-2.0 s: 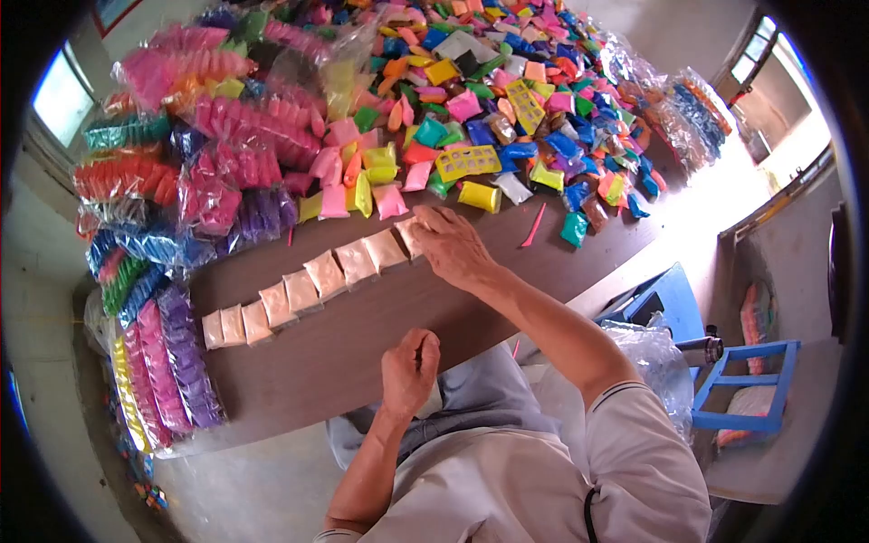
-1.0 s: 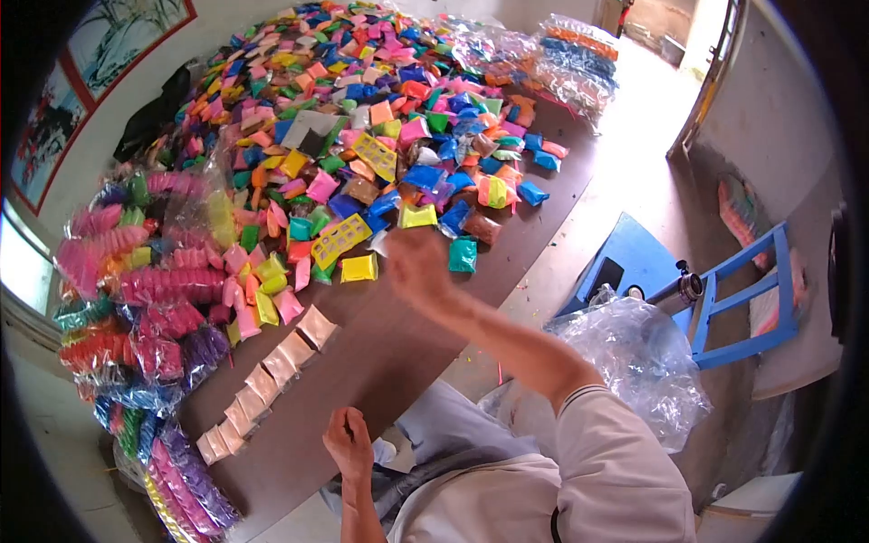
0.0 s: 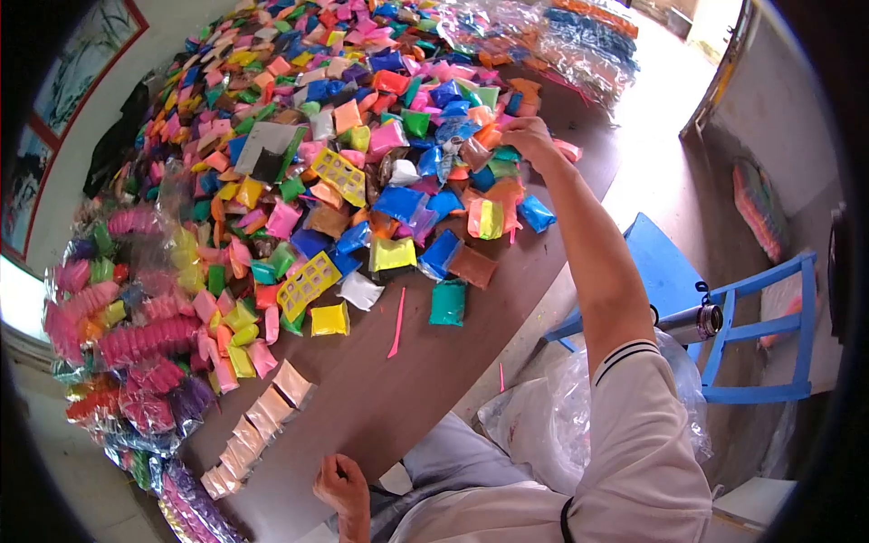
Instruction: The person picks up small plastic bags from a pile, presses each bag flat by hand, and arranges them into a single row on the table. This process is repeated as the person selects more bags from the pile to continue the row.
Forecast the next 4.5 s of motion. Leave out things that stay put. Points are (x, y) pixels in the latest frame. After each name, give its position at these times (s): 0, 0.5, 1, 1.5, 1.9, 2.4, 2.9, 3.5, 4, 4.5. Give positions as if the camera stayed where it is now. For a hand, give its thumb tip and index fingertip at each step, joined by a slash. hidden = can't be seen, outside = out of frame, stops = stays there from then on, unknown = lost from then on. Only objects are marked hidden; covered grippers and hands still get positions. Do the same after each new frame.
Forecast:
light orange clay bag: (489, 136) (533, 161) (492, 218) (459, 195) (456, 181) (457, 173) (457, 165) stops
right hand: (499, 140)/(499, 134) (557, 173)/(552, 168) (517, 219)/(511, 212) (486, 178)/(483, 175) (474, 155)/(469, 156) (452, 158)/(457, 135) (450, 152)/(445, 133) (460, 96)/(464, 94) (344, 130)/(330, 112) (376, 99)/(370, 86)

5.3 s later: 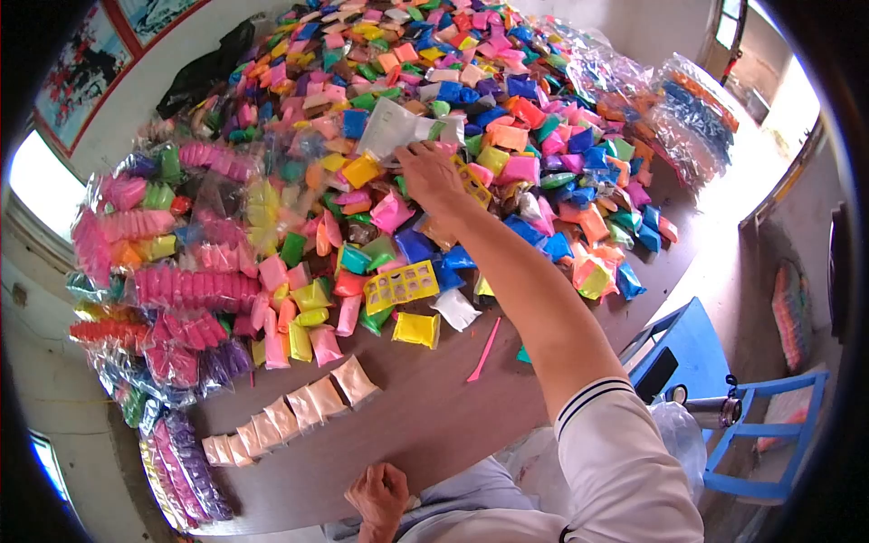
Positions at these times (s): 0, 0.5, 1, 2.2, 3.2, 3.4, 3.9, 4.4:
peach clay bag: hidden hidden hidden (436, 280) (357, 479) (367, 473) (372, 475) (373, 479)
white and green empty package: (395, 132) (526, 124) (544, 140) stops
left hand: (389, 468)/(388, 474) (388, 469)/(388, 477) (390, 468)/(390, 475) (392, 469)/(390, 477) (348, 490)/(363, 481) (360, 488)/(371, 479) (367, 490)/(376, 482) (370, 493)/(381, 488)
right hand: (406, 168)/(402, 155) (545, 157)/(549, 143) (504, 85)/(508, 68) (433, 289)/(439, 276) (357, 491)/(359, 481) (371, 480)/(368, 470) (369, 485)/(367, 469) (376, 484)/(375, 473)

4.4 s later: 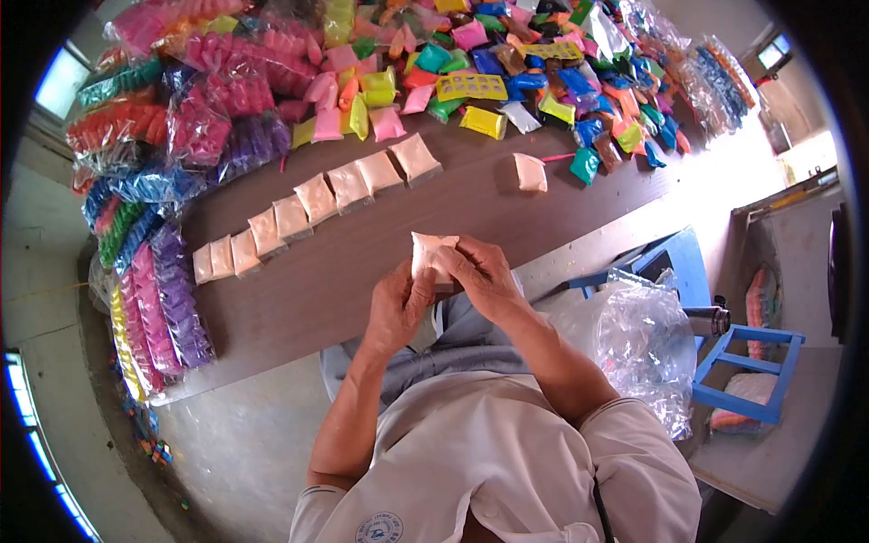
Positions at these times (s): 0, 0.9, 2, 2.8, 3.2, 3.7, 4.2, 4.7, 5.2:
peach clay bag: (432, 254) (450, 245) (455, 144) (437, 142) (441, 141) (445, 150) stops
peach clay bag: (530, 172) (530, 172) (530, 172) (530, 172) (530, 172) (501, 197) (469, 225) (432, 257) (428, 255)
left hand: (429, 269)/(433, 276) (457, 285)/(440, 283) (441, 277)/(434, 293) (443, 281)/(437, 291) (447, 280)/(438, 296) (442, 276)/(431, 298) (428, 272)/(436, 278) (417, 264)/(427, 260) (416, 260)/(421, 260)
right hand: (441, 253)/(434, 249) (449, 244)/(447, 244) (462, 134)/(471, 135) (442, 154)/(439, 143) (446, 172)/(447, 162) (511, 172)/(524, 168) (433, 246)/(427, 264) stops

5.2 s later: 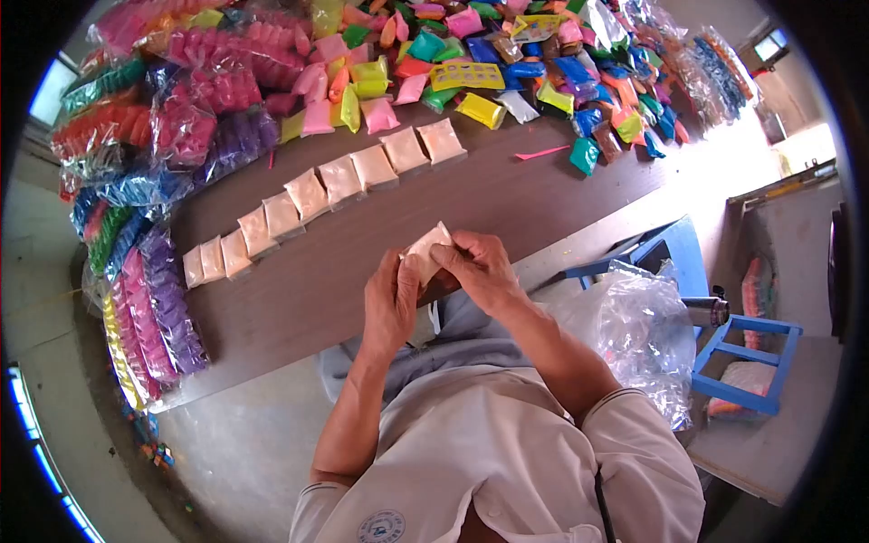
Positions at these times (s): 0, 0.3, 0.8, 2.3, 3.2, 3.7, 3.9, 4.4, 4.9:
peach clay bag: (426, 252) (437, 251) (474, 189) (483, 135) stops
small yellow label card: hidden hidden hidden hidden hidden hidden (391, 0) (461, 12) (582, 41)
left hand: (414, 258)/(419, 258) (414, 261)/(422, 261) (434, 262)/(434, 275) (391, 267)/(386, 274) (349, 286)/(343, 301) (339, 285)/(333, 301) stops
right hand: (434, 249)/(432, 258) (434, 255)/(430, 254) (479, 184)/(480, 190) (481, 148)/(482, 148) (392, 1)/(394, 3) (384, 5)/(391, 4) outside (472, 6)/(479, 17) (591, 37)/(595, 41)

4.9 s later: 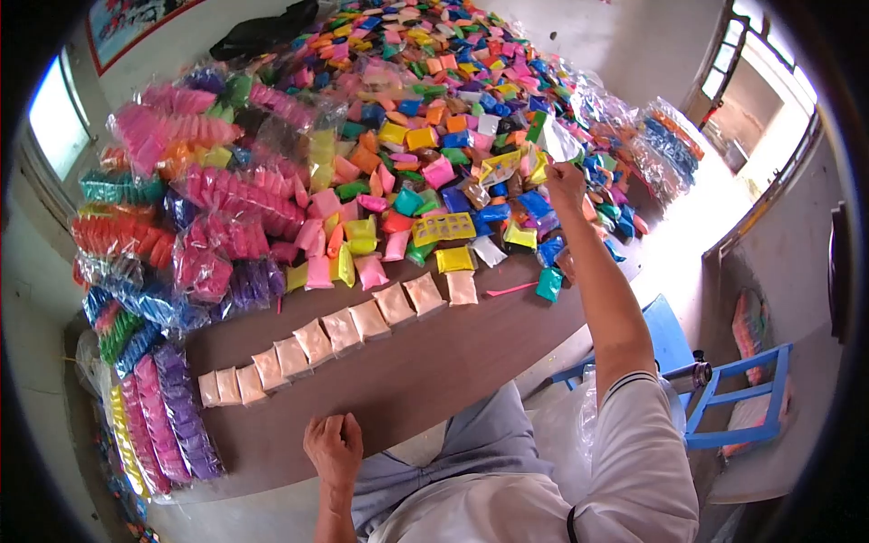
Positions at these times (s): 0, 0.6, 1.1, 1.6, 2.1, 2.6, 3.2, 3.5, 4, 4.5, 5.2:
small yellow label card: (540, 170) (568, 188) stops
right hand: (547, 167)/(552, 169) (492, 145)/(494, 133) (368, 153)/(365, 136) (497, 129)/(495, 119) (554, 119)/(548, 116) (494, 146)/(492, 134) (492, 135)/(501, 137) (414, 109)/(421, 111) (378, 158)/(375, 130) (386, 179)/(378, 161) (395, 135)/(386, 123)

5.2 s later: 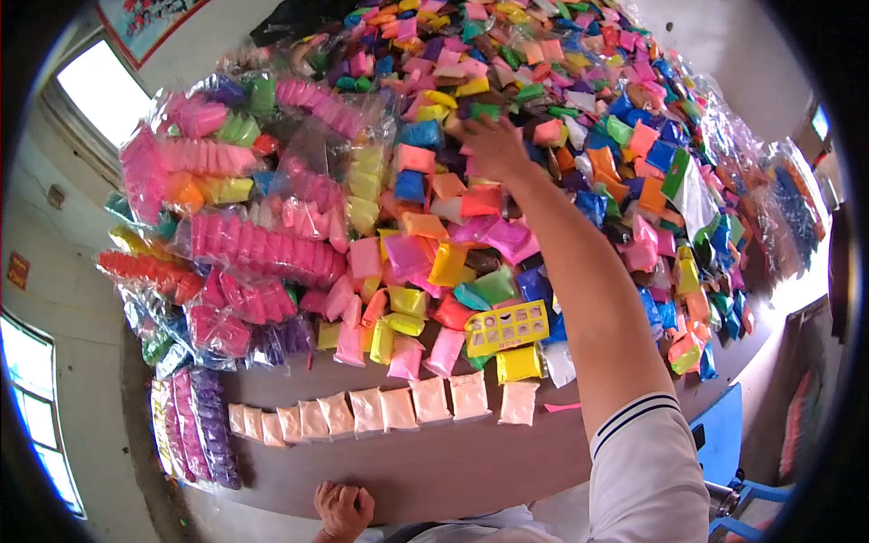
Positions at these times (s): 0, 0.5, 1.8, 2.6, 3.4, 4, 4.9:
left hand: (362, 491)/(355, 501) (362, 490)/(357, 497) (417, 505)/(411, 511) stops
right hand: (473, 152)/(462, 134) (459, 136)/(456, 116) (551, 430)/(554, 421) (503, 427)/(516, 392) (265, 465)/(244, 434) (291, 441)/(275, 418) (332, 447)/(321, 430)

